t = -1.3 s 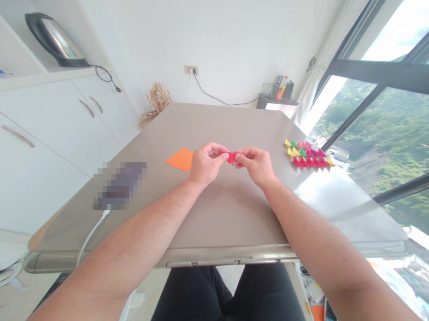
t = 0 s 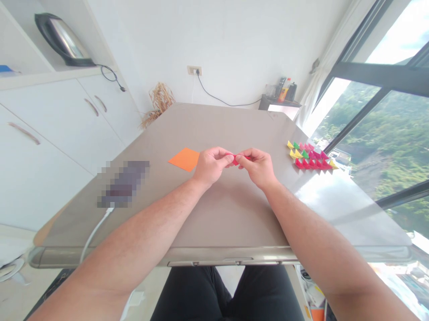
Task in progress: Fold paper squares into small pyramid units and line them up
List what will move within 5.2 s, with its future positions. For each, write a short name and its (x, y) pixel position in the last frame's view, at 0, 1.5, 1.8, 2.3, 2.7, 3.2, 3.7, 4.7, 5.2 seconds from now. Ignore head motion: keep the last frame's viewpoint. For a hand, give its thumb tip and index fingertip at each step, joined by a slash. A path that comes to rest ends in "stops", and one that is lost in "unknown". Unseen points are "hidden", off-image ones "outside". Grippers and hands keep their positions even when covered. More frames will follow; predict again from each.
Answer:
left hand: (236, 156)/(233, 159) (233, 157)/(230, 158) (230, 153)/(228, 153) (236, 160)/(237, 155) (238, 165)/(237, 153) (233, 163)/(235, 158) (234, 162)/(235, 159) (234, 164)/(237, 155) (232, 151)/(234, 156)

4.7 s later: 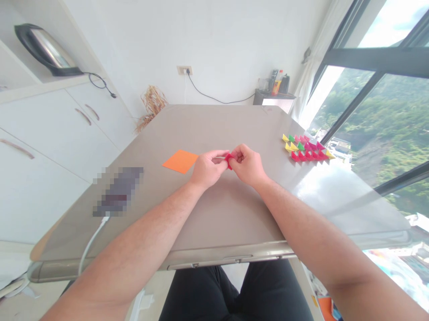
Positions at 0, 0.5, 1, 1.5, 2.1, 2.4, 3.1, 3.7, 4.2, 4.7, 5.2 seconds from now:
red folded origami paper: (229, 160) (229, 157) (226, 153) (226, 150) (229, 162) (228, 162) (227, 163) (226, 165) (227, 166) (226, 162) (227, 160)
left hand: (229, 162)/(231, 153) (225, 149)/(228, 154) (227, 152)/(226, 148) (229, 156)/(226, 146) (230, 163)/(227, 167) (229, 162)/(229, 166) (228, 161)/(227, 166) (227, 162)/(229, 168) (228, 162)/(226, 168) (226, 160)/(223, 166) (230, 161)/(227, 163)
right hand: (231, 160)/(233, 160) (234, 157)/(236, 157) (231, 155)/(230, 154) (231, 152)/(233, 154) (231, 166)/(235, 166) (232, 168)/(234, 166) (230, 167)/(232, 167) (230, 169)/(231, 169) (228, 165)/(232, 168) (227, 163)/(230, 168) (226, 162)/(231, 164)

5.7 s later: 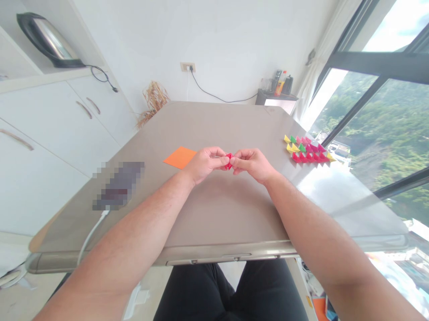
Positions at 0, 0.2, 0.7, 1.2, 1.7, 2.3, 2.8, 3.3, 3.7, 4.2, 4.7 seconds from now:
red folded origami paper: (229, 160) (229, 154) (229, 153) (229, 156) (227, 159) (223, 151) (226, 150) (219, 155) (222, 160) (227, 156) (226, 158)
left hand: (233, 160)/(228, 162) (233, 157)/(227, 156) (233, 154)/(227, 154) (231, 154)/(226, 150) (229, 153)/(227, 147) (221, 147)/(221, 150) (225, 148)/(227, 152) (222, 142)/(218, 153) (227, 150)/(224, 154) (227, 156)/(224, 153) (228, 156)/(225, 154)
right hand: (228, 161)/(232, 165) (227, 159)/(230, 159) (228, 153)/(234, 156) (229, 154)/(235, 154) (229, 155)/(233, 155) (230, 155)/(232, 146) (229, 156)/(230, 151) (231, 153)/(230, 150) (227, 159)/(230, 159) (231, 154)/(232, 154) (228, 156)/(231, 158)

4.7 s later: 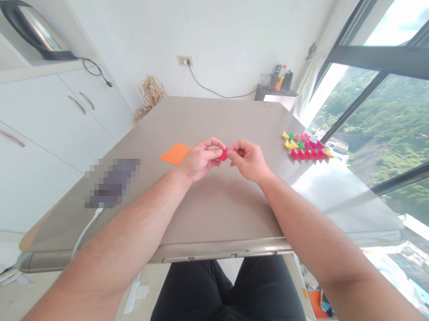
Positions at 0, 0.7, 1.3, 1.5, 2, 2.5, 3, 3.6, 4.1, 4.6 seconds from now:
left hand: (225, 152)/(222, 150) (225, 154)/(223, 152) (224, 150)/(222, 149) (225, 151)/(222, 150) (225, 150)/(221, 138) (225, 149)/(219, 138) (224, 148)/(222, 144) (226, 150)/(222, 148) (224, 149)/(220, 147) (229, 154)/(226, 149)

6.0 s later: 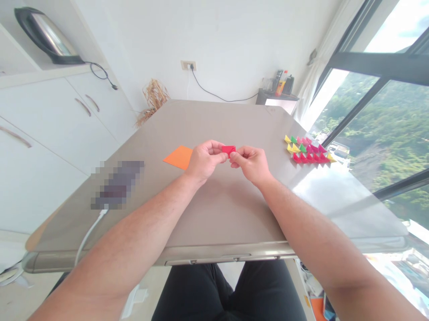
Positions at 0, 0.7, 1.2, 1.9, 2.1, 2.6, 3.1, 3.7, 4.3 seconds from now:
left hand: (230, 155)/(227, 150) (231, 158)/(230, 159) (229, 156)/(228, 147) (229, 156)/(229, 151) (228, 156)/(228, 150) (228, 156)/(228, 150) (229, 154)/(229, 149) (225, 154)/(227, 150) (226, 154)/(226, 151)
right hand: (230, 154)/(233, 161) (230, 156)/(234, 158) (232, 156)/(234, 152) (232, 157)/(234, 154) (235, 157)/(231, 152) stops

